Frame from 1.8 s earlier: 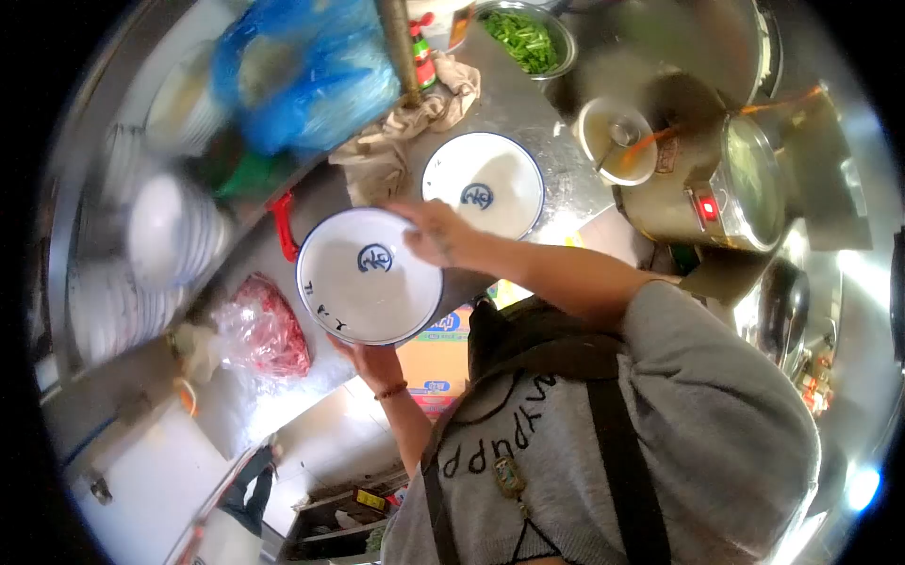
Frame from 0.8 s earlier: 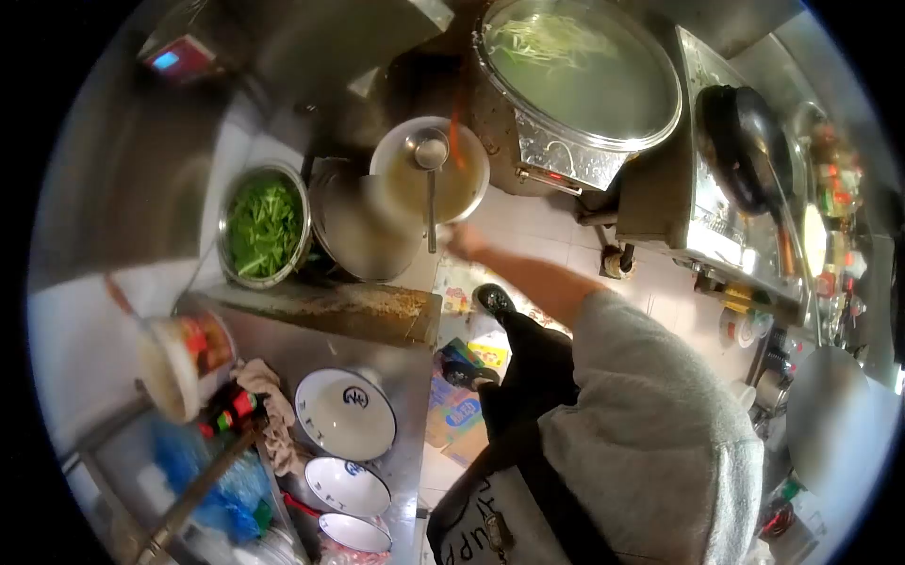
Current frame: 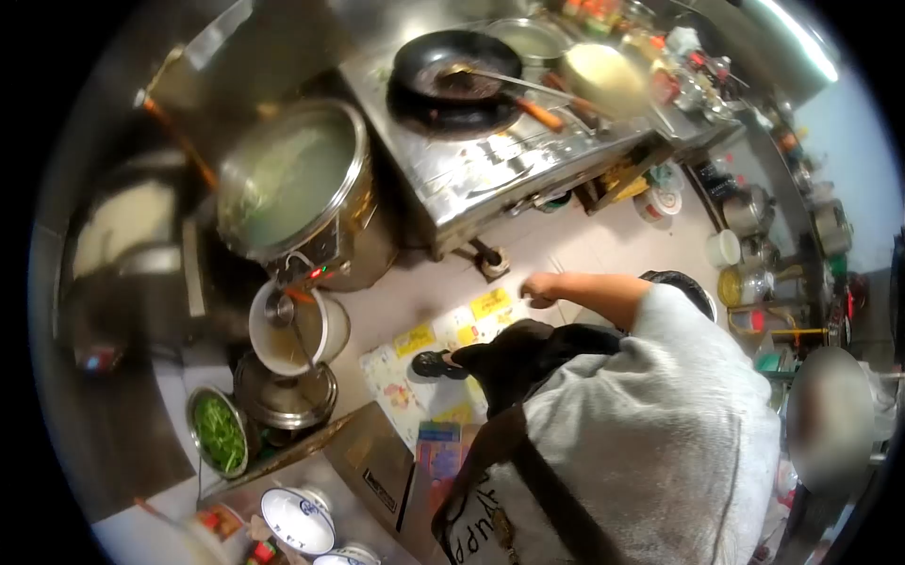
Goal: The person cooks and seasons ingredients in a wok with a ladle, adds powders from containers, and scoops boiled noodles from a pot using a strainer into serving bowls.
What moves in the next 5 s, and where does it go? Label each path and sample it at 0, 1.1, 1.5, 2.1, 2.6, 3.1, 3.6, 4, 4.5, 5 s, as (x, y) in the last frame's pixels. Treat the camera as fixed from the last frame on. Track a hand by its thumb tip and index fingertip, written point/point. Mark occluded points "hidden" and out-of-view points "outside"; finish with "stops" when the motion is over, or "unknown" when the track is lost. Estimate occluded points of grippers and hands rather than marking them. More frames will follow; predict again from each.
long-handled metal mesh strainer: (605, 79) (610, 67) (589, 25) (294, 426) outside (301, 564) (289, 554) outside outside outside
heap of boiled noodles: (604, 75) (610, 65) (587, 22) (291, 422) outside (298, 560) (287, 563) outside outside outside
left hand: (441, 479)/(442, 476) (643, 94)/(640, 96) (647, 90)/(637, 89) (523, 510)/(510, 513) outside outside outside outside outside outside
right hand: (529, 303)/(519, 296) (652, 97)/(651, 100) (673, 49)/(674, 20) (290, 457)/(253, 487) outside (290, 556)/(263, 563) outside (280, 535)/(264, 529) outside outside

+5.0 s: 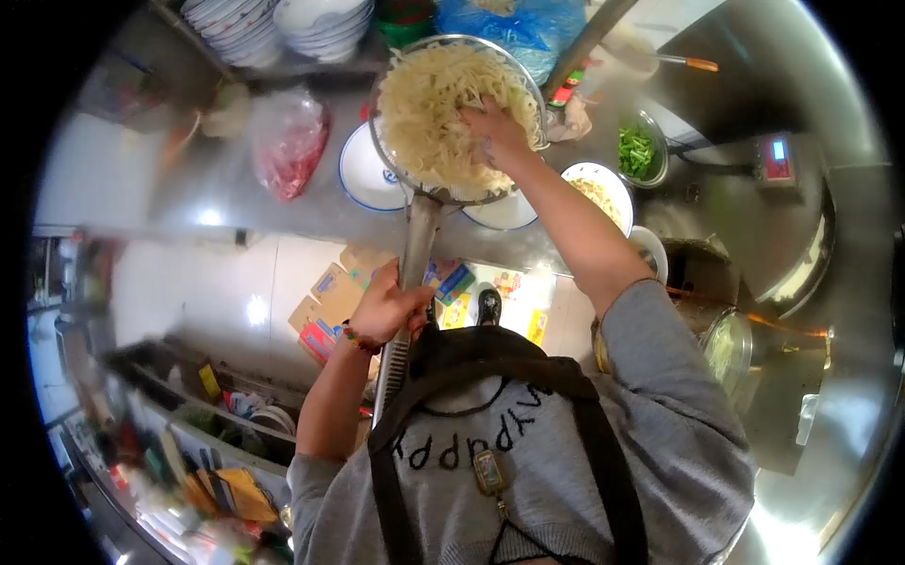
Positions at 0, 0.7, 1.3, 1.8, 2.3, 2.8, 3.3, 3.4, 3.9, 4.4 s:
long-handled metal mesh strainer: (457, 121) (423, 113) (407, 99) (442, 91) (424, 71) (334, 61) (284, 115) (289, 114) (274, 112) (278, 104)
heap of boiled noodles: (452, 117) (432, 109) (419, 93) (434, 85) (427, 70) (340, 67) (340, 125) (347, 122) (343, 122) (394, 165)
left hand: (432, 289)/(425, 277) (419, 263)/(414, 255) (411, 249)/(402, 245) (423, 251)/(417, 241) (404, 226)/(396, 224) (324, 266)/(321, 250) (310, 272)/(304, 259) (313, 267)/(308, 256) (316, 246)/(309, 242) (314, 239)/(310, 235)
right hand: (472, 133)/(467, 112) (483, 162)/(480, 125) (522, 149)/(524, 120) (479, 132)/(477, 92) (540, 181)/(536, 152) (313, 67)/(302, 34) (343, 122)/(320, 87) (343, 126)/(322, 87) (380, 152)/(375, 125) (360, 129)/(356, 110)

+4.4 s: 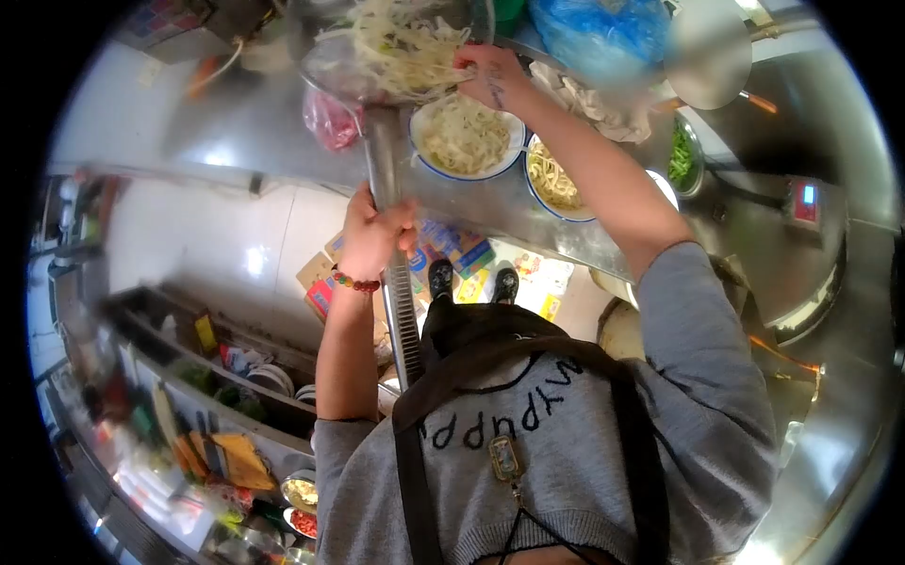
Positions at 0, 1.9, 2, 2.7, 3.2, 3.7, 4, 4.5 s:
long-handled metal mesh strainer: (392, 37) hidden hidden (736, 166) (717, 169) (723, 176) (643, 97) (784, 210)
left hand: (409, 203)/(401, 197) (512, 238)/(505, 225) (516, 238)/(510, 224) (647, 268)/(646, 255) (630, 257)/(624, 240) (601, 263)/(598, 235) (563, 251)/(562, 231) (670, 316)/(680, 297)
right hand: (459, 90)/(457, 68) (576, 170)/(573, 159) (583, 194)/(579, 177) (710, 160)/(733, 141) (668, 239)/(673, 221) (667, 251)/(673, 241) (632, 239)/(631, 225) (646, 331)/(645, 335)

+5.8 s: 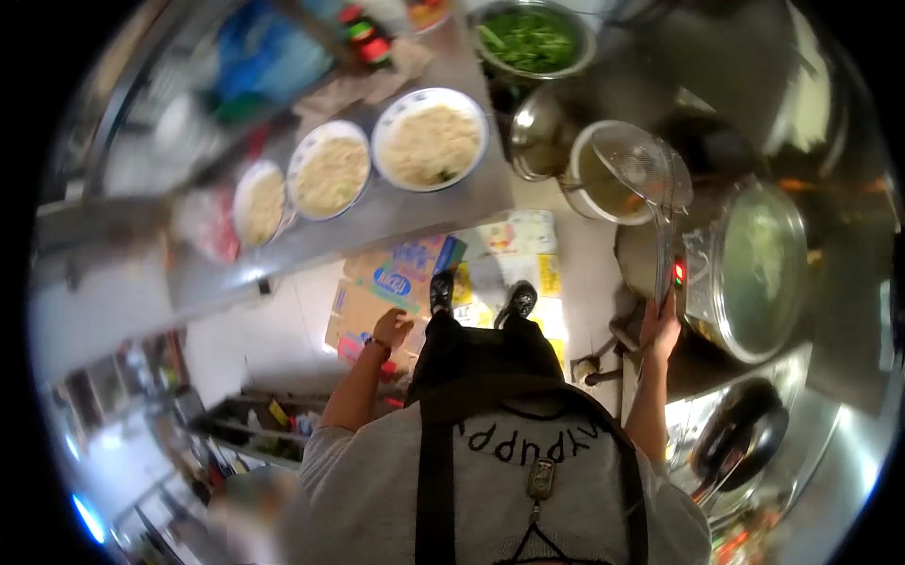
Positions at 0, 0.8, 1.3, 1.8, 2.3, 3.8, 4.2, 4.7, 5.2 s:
long-handled metal mesh strainer: (642, 169) hidden hidden (527, 138) (527, 138) (656, 151) (703, 160) (783, 308) (810, 308)
small clump of noodles and greens: hidden hidden hidden hidden hidden (771, 249) (771, 249) (771, 249) (804, 268)
left hand: (409, 324)/(403, 314) (240, 226)/(229, 220) (274, 197)/(275, 189) (238, 213)/(235, 204) (244, 209)/(238, 198) (520, 131)/(516, 121) (538, 160)/(541, 151) (552, 239)/(553, 218) (640, 311)/(651, 299)
right hand: (653, 300)/(670, 288) (323, 106)/(321, 102) (302, 185)/(295, 175) (320, 184)/(310, 169) (448, 159)/(463, 132) (640, 165)/(641, 164) (704, 354)/(691, 349) (756, 318)/(757, 320) (733, 381)/(730, 383)

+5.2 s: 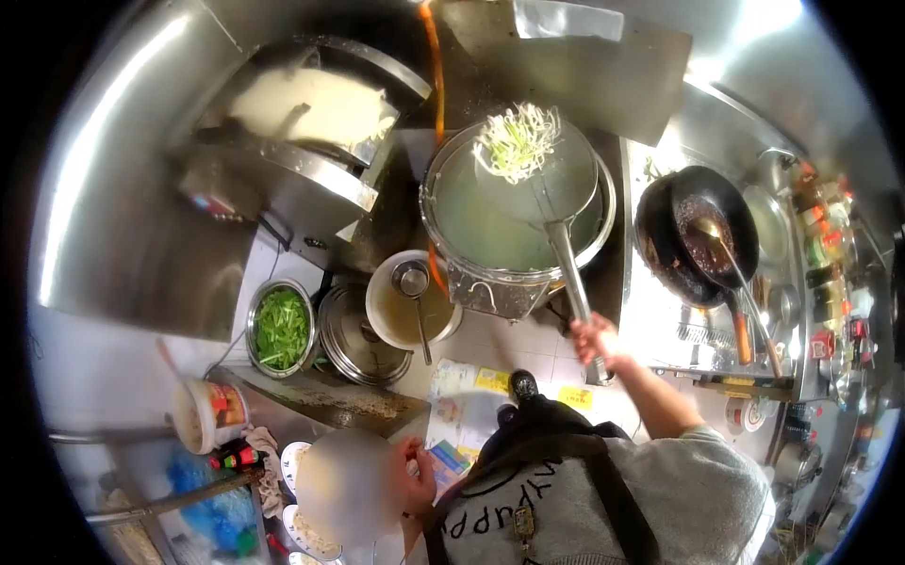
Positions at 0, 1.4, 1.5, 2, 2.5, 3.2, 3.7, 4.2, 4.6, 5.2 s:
long-handled metal mesh strainer: (534, 169) (667, 298) (753, 297) (798, 247) (769, 224) stops
small clump of noodles and greens: (518, 141) (637, 280) (728, 279) (794, 249) (767, 222) stops
hinged metal splash guard: (587, 71) (587, 71) (587, 71) (587, 71) (587, 71) (553, 62) (497, 67) (550, 91) stops
left hand: (422, 453)/(416, 440) (516, 463)/(524, 449) (547, 458)/(557, 443) (669, 434)/(675, 417) (534, 508)/(525, 506) (271, 262)/(265, 259) (234, 223)/(217, 222) (349, 303)/(330, 295) (476, 432)/(455, 421) (479, 456)/(472, 447)
right hand: (577, 316)/(578, 320) (729, 505)/(718, 506) (769, 513)/(761, 510) (814, 314)/(815, 321) (819, 240)/(833, 226) (560, 38)/(583, 42) (427, 116)/(397, 74) (448, 332)/(425, 294) (574, 380)/(557, 354) (735, 393)/(735, 384)

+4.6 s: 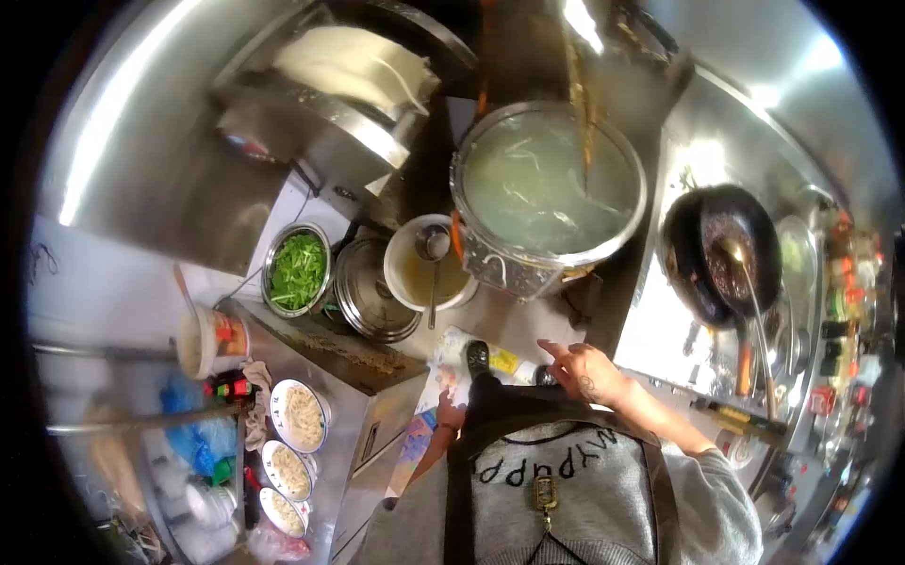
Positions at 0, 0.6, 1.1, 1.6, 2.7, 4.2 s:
long-handled metal mesh strainer: (796, 261) (796, 261) (796, 261) (803, 270) (813, 355) (847, 348)
small clump of noodles and greens: (793, 256) (793, 256) (793, 256) (801, 265) (807, 353) (843, 346)
left hand: (463, 402)/(445, 387) (462, 427)/(457, 416) (524, 456)/(520, 445) (607, 476)/(608, 463) (565, 460)/(568, 455) (596, 468)/(596, 458)
right hand: (560, 368)/(548, 338) (722, 424)/(723, 414) (793, 380)/(806, 366) (814, 350)/(816, 356) (789, 447)/(787, 449) (825, 441)/(821, 446)

